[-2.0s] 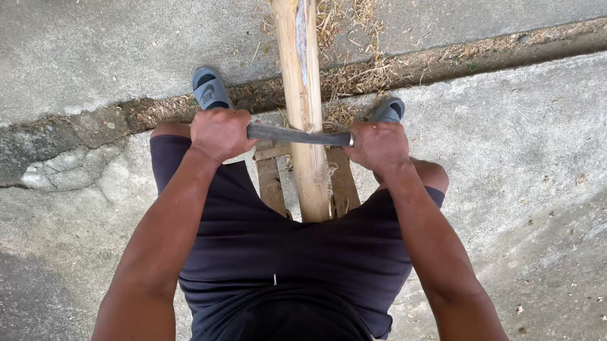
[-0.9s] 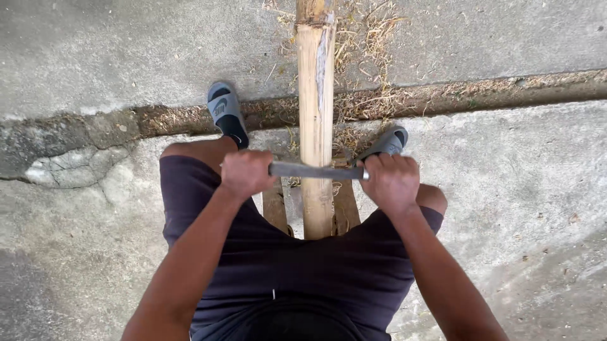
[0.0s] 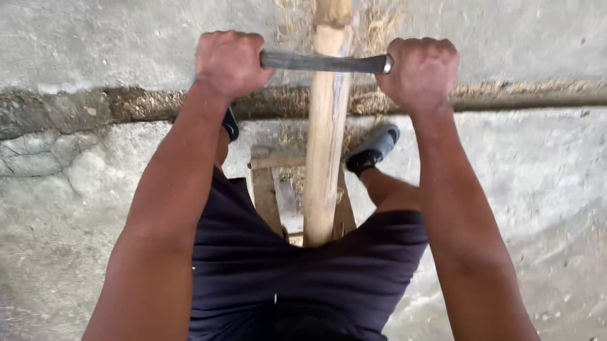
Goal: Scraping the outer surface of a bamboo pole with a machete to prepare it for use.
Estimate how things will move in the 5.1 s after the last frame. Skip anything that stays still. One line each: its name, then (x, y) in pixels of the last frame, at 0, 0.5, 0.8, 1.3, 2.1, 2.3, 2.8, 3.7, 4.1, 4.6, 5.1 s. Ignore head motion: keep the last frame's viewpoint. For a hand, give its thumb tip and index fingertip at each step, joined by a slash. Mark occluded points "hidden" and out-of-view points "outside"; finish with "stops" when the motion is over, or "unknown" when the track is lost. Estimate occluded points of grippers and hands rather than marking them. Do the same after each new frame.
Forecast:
machete: (313, 63) (317, 197) (324, 142) (324, 71) (313, 179) (312, 178) (315, 76) (311, 65) (308, 65) (310, 208) (326, 61)
left hand: (268, 73)/(252, 76) (281, 193)/(270, 188) (293, 133)/(270, 124) (282, 70)/(259, 67) (277, 183)/(261, 173) (277, 177)/(263, 171) (273, 76)/(254, 71) (264, 61)/(247, 66) (260, 70)/(246, 63) (274, 192)/(262, 194) (289, 52)/(268, 43)
right hand: (390, 46)/(401, 71) (379, 197)/(385, 204) (388, 144)/(395, 145) (404, 71)/(412, 94) (370, 177)/(378, 185) (366, 176)/(374, 183) (382, 70)/(393, 90) (393, 59)/(411, 79) (388, 65)/(403, 77) (371, 202)/(374, 208) (391, 75)/(399, 94)

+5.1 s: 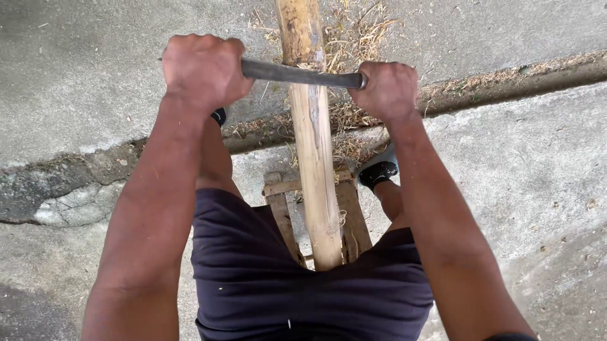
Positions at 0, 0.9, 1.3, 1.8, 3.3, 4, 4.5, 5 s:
machete: (286, 74) (289, 92) (286, 212) (281, 124) (290, 179) (291, 91) (260, 130) (272, 74)
bamboo pole: (312, 133) (312, 133) (312, 133) (312, 133) (312, 133) (312, 133) (293, 141) (291, 139)
left hand: (247, 72)/(229, 68) (252, 93)/(229, 96) (254, 211)/(240, 211) (249, 132)/(228, 130) (248, 173)/(233, 182) (287, 166)/(307, 135) (343, 214)/(328, 205) (340, 215)/(327, 208)
right hand: (355, 74)/(367, 90) (352, 84)/(363, 97) (334, 199)/(343, 204) (344, 113)/(357, 125) (348, 159)/(366, 172) (360, 124)/(370, 123) (334, 149)/(347, 142) (330, 126)/(340, 131)

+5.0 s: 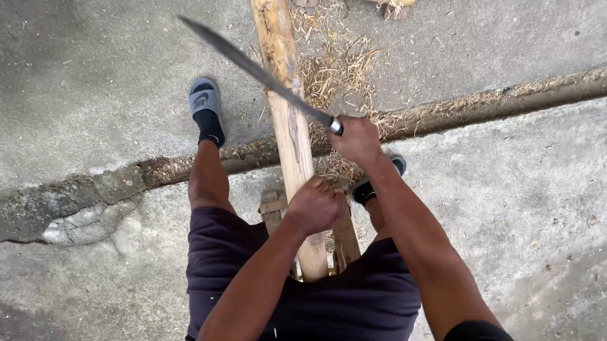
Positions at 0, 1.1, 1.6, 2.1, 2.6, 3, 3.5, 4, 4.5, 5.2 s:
machete: (275, 85) (284, 80) (288, 76) (281, 90) (286, 103) (258, 143) (262, 146) (290, 122) (303, 96) (289, 121)
left hand: (340, 212)/(328, 207) (342, 216)/(328, 212) (343, 216)/(328, 216) (342, 217)/(327, 218) (341, 217)/(329, 214) (341, 216)/(326, 216) (343, 217)/(328, 216) (346, 219)/(332, 214) stops
right hand: (329, 130)/(338, 135) (330, 127)/(336, 135) (331, 130)/(336, 138) (321, 142)/(326, 150) (322, 155)/(331, 162) (317, 171)/(319, 167) (316, 172)/(322, 170) (318, 171)/(325, 181) (318, 156)/(317, 162) (355, 146)/(361, 149)

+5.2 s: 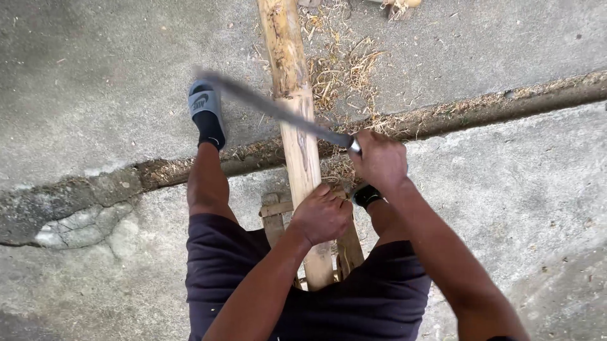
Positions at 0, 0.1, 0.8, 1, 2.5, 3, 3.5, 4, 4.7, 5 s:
machete: (289, 117) (286, 166) (265, 132) (263, 122) (276, 124) (264, 97) (278, 72) (276, 78) (268, 122) (274, 74)
right hand: (356, 143)/(363, 146) (342, 138)/(358, 142) (334, 97)/(340, 104) (334, 113)/(335, 114) (350, 102)/(349, 101) (348, 89)/(349, 85) (359, 67)/(362, 69) (354, 87)/(358, 93) (347, 108)/(345, 117) (351, 89)/(356, 89)

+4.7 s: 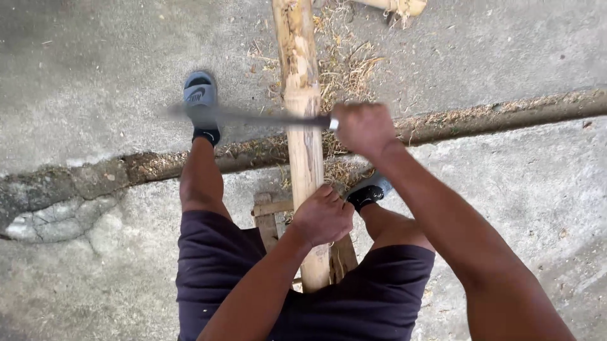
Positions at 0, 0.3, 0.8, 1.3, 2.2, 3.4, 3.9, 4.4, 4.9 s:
machete: (270, 118) (281, 71) (278, 137) (285, 46) (275, 95) (251, 140) (288, 45) (441, 169) (442, 193)
bamboo pole: (305, 147) (303, 144) (306, 148) (303, 145) (299, 147) (296, 148) (296, 149) (288, 147) (270, 143)
left hand: (350, 219)/(334, 214) (351, 221)/(334, 217) (348, 215)/(334, 213) (350, 214)/(334, 209) (349, 215)/(335, 215) (344, 216)/(328, 215) (343, 219)/(329, 215) (332, 209)/(322, 205) (294, 163)/(242, 134)
right hand: (350, 111)/(347, 119) (356, 92)/(360, 93) (352, 114)/(354, 121) (351, 85)/(355, 87) (350, 107)/(351, 111) (329, 109)/(332, 122) (355, 81)/(358, 79) (415, 234)/(419, 251) (407, 252)/(409, 266)

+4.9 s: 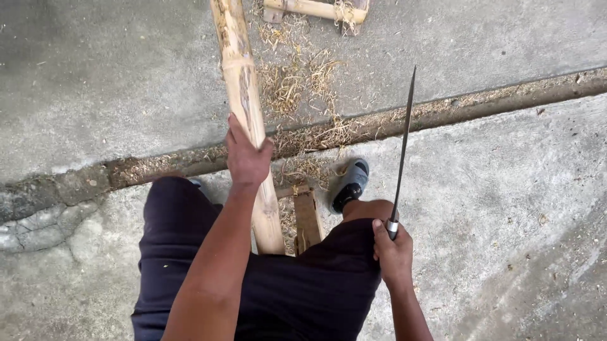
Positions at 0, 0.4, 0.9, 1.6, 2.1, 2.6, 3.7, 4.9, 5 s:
machete: (402, 161) (377, 171) (327, 168) (247, 171) (242, 121) (248, 137) (230, 173) (266, 123) (243, 159)
bamboo pole: (249, 125) (254, 139) (253, 142) (257, 135) (257, 135) (263, 139) stops
left hand: (268, 140)/(224, 114) (256, 150)/(268, 155) (270, 191)/(251, 183) (224, 172)/(219, 130) (213, 124)/(198, 126) (294, 218)/(287, 217) (303, 212)/(294, 210) (306, 214)/(297, 215) (306, 215)/(297, 214)
right hand: (376, 221)/(379, 235) (367, 224)/(371, 238) (335, 213)/(349, 222) (301, 185)/(305, 178) (295, 133)/(298, 132) (298, 162)/(308, 165) (298, 160)/(299, 158) (295, 164)/(300, 169) (292, 166)/(298, 170)

